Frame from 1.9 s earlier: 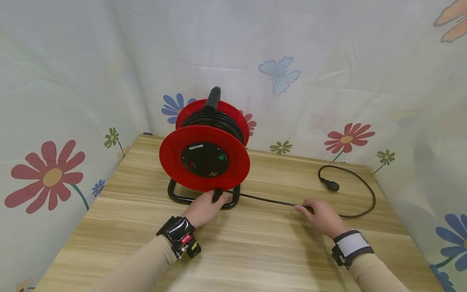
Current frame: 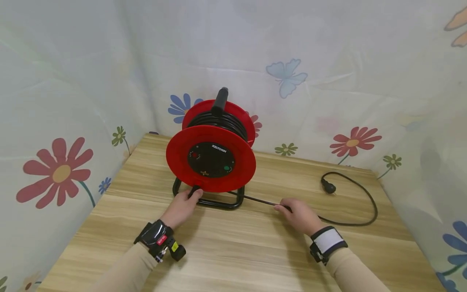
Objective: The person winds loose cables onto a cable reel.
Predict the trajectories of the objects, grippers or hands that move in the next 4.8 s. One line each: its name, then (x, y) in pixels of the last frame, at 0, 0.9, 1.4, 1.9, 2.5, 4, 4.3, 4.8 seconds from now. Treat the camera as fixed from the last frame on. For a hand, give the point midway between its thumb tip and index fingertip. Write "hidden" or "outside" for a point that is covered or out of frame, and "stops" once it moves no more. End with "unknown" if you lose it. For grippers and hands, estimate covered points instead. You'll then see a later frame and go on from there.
black power cable with plug: (327, 221) (325, 226) (325, 228) (329, 229) (339, 214) (320, 217) (313, 215) (302, 213)
left hand: (203, 195) (191, 187) (186, 182) (185, 180) (185, 180) (178, 160) (181, 154) (189, 147)
right hand: (280, 208) (274, 207) (269, 207) (283, 209) (333, 214) (308, 215) (301, 213) (292, 212)

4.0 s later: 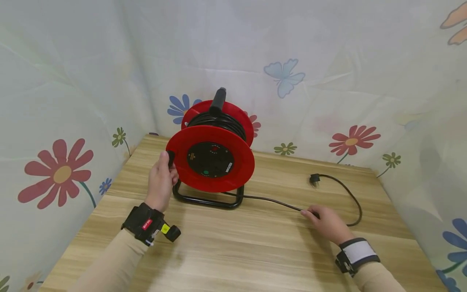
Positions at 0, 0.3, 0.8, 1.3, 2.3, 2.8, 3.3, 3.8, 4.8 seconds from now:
black power cable with plug: (318, 216) (311, 214) (301, 212) (291, 212) (281, 209) (282, 210) (280, 209) (284, 210) (291, 210)
left hand: (176, 160) (179, 154) (187, 147) (197, 144) (212, 145) (215, 145) (220, 147) (239, 155) (250, 168)
right hand: (307, 214) (300, 212) (291, 211) (279, 209) (269, 206) (269, 207) (267, 207) (271, 207) (256, 204)

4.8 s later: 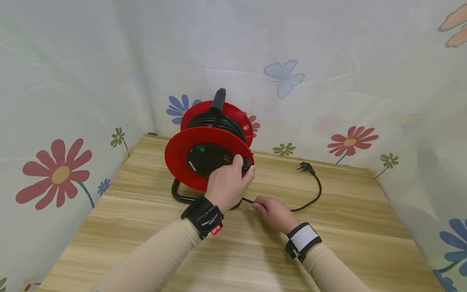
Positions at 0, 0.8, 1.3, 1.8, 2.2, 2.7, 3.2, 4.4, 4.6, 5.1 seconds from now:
black power cable with plug: (290, 210) (294, 207) (300, 198) (299, 197) (297, 197) (295, 197) (295, 197) (291, 197) (287, 199) (278, 201)
left hand: (250, 169) (251, 181) (247, 188) (243, 191) (235, 195) (229, 196) (228, 197) (207, 194) (204, 190) (191, 189)
right hand: (256, 204) (289, 208) (316, 206) (324, 205) (321, 204) (316, 201) (318, 203) (308, 204) (304, 205) (293, 206)

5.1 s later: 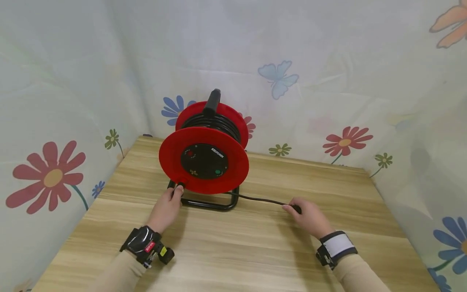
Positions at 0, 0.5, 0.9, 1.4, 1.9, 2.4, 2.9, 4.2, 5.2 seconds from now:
black power cable with plug: (274, 201) (265, 202) (260, 201) (253, 201) (247, 201) (242, 200) (235, 195) (209, 122) (208, 123)
left hand: (186, 190) (177, 184) (172, 176) (169, 167) (172, 160) (180, 151) (186, 148) (198, 147) (214, 149)
right hand: (289, 207) (278, 207) (270, 205) (260, 204) (251, 204) (243, 200) (236, 193) stops

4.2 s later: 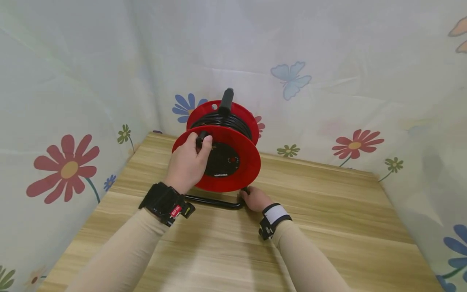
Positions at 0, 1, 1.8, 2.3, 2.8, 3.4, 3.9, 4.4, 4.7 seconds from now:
left hand: (211, 145) (228, 147) (244, 153) (247, 156) (253, 162) (257, 175) (255, 186) (251, 190) (249, 192)

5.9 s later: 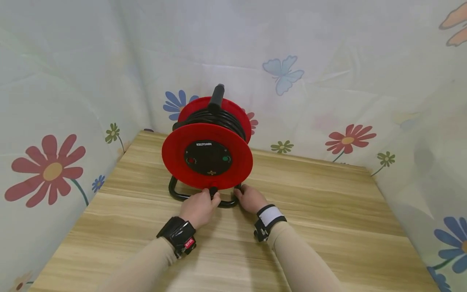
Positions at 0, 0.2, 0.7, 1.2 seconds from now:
left hand: (218, 197) (214, 197) (203, 194) (193, 191)

